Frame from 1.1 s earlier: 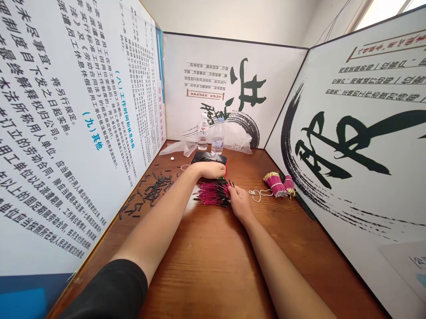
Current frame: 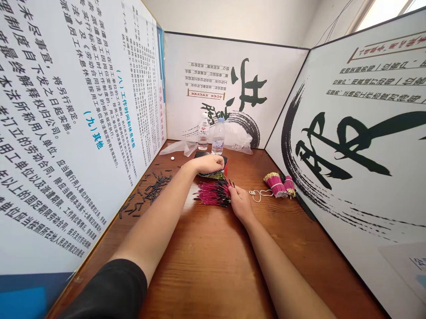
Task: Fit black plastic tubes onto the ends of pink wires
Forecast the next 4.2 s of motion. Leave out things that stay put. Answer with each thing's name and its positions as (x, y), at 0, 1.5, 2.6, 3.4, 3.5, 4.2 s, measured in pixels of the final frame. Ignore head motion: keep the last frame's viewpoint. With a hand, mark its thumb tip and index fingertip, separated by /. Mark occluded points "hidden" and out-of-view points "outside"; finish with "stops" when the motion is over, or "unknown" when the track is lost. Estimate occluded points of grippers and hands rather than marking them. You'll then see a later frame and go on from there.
left hand: (220, 169)/(222, 171) (221, 162)/(221, 165) (222, 163)/(220, 166) (226, 166)/(226, 167) (226, 166)/(226, 166) (229, 170)/(228, 172)

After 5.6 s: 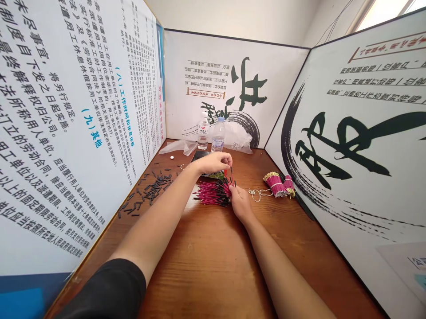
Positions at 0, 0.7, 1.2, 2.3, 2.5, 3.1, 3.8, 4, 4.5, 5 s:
left hand: (228, 168)/(230, 169) (230, 170)/(230, 171) (229, 167)/(230, 171) (227, 170)/(228, 172) (224, 171)/(226, 171) (226, 178)/(228, 179) (226, 174)/(226, 176) (225, 175)/(226, 176) (225, 172)/(225, 174) (223, 177)/(225, 178)

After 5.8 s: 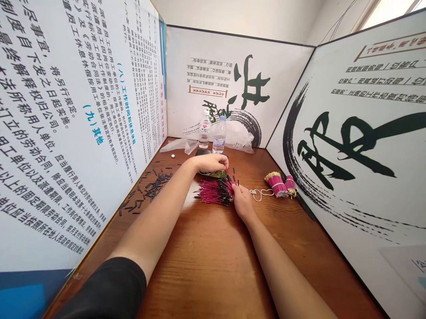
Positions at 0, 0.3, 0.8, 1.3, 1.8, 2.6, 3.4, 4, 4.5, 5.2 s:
small bunch of pink wires with black tubes: (231, 185) (239, 183) (240, 181) (210, 188) (209, 192) (208, 191) (197, 186) hidden hidden hidden
left hand: (223, 170)/(226, 171) (221, 167)/(223, 168) (231, 196)/(231, 200) (214, 194)/(221, 198) (216, 194)/(219, 196) (217, 193)/(221, 193) (202, 184)/(204, 191) (210, 190)/(213, 189) (211, 193)/(215, 188) (214, 204)/(217, 182)
right hand: (233, 184)/(234, 195) (242, 181)/(237, 190) (243, 180)/(238, 191) (213, 190)/(213, 200) (211, 192)/(213, 204) (207, 197)/(209, 204) (223, 191)/(219, 199) (241, 187)/(234, 191) (241, 186)/(235, 190) (237, 183)/(233, 184)

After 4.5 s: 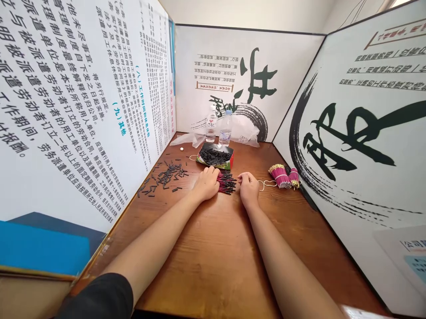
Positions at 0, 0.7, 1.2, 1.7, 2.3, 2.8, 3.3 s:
left hand: (216, 181)/(220, 177) (218, 191)/(222, 172) (221, 189)/(223, 176) (223, 185)/(225, 171) stops
right hand: (244, 175)/(238, 179) (240, 172)/(236, 173) (237, 172)/(234, 173) (235, 172)/(232, 173) (230, 168)/(226, 169) stops

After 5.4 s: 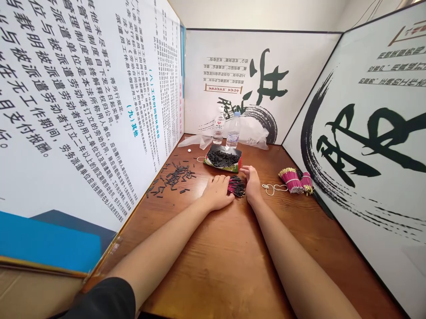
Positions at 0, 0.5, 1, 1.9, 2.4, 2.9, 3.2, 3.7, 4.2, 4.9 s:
left hand: (232, 194)/(231, 179) (234, 193)/(232, 182) (233, 194)/(231, 177) (226, 193)/(227, 192) (229, 182)/(229, 183) (230, 182)/(231, 183) (231, 182)/(230, 184) (227, 181)/(231, 180) (230, 185)/(232, 181) (232, 198)/(231, 198)

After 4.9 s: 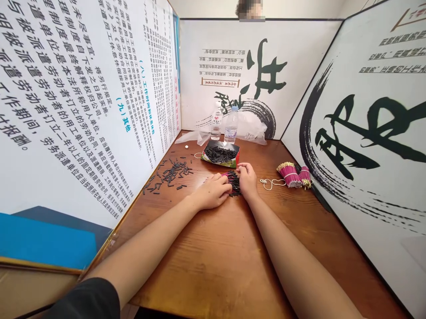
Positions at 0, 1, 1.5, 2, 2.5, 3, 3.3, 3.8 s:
left hand: (229, 193)/(228, 193) (230, 187)/(229, 187) (230, 190)/(230, 189) (230, 190)/(231, 189) (229, 188)/(231, 188) (234, 187)/(235, 188) (233, 182)/(233, 182) (226, 193)/(224, 174)

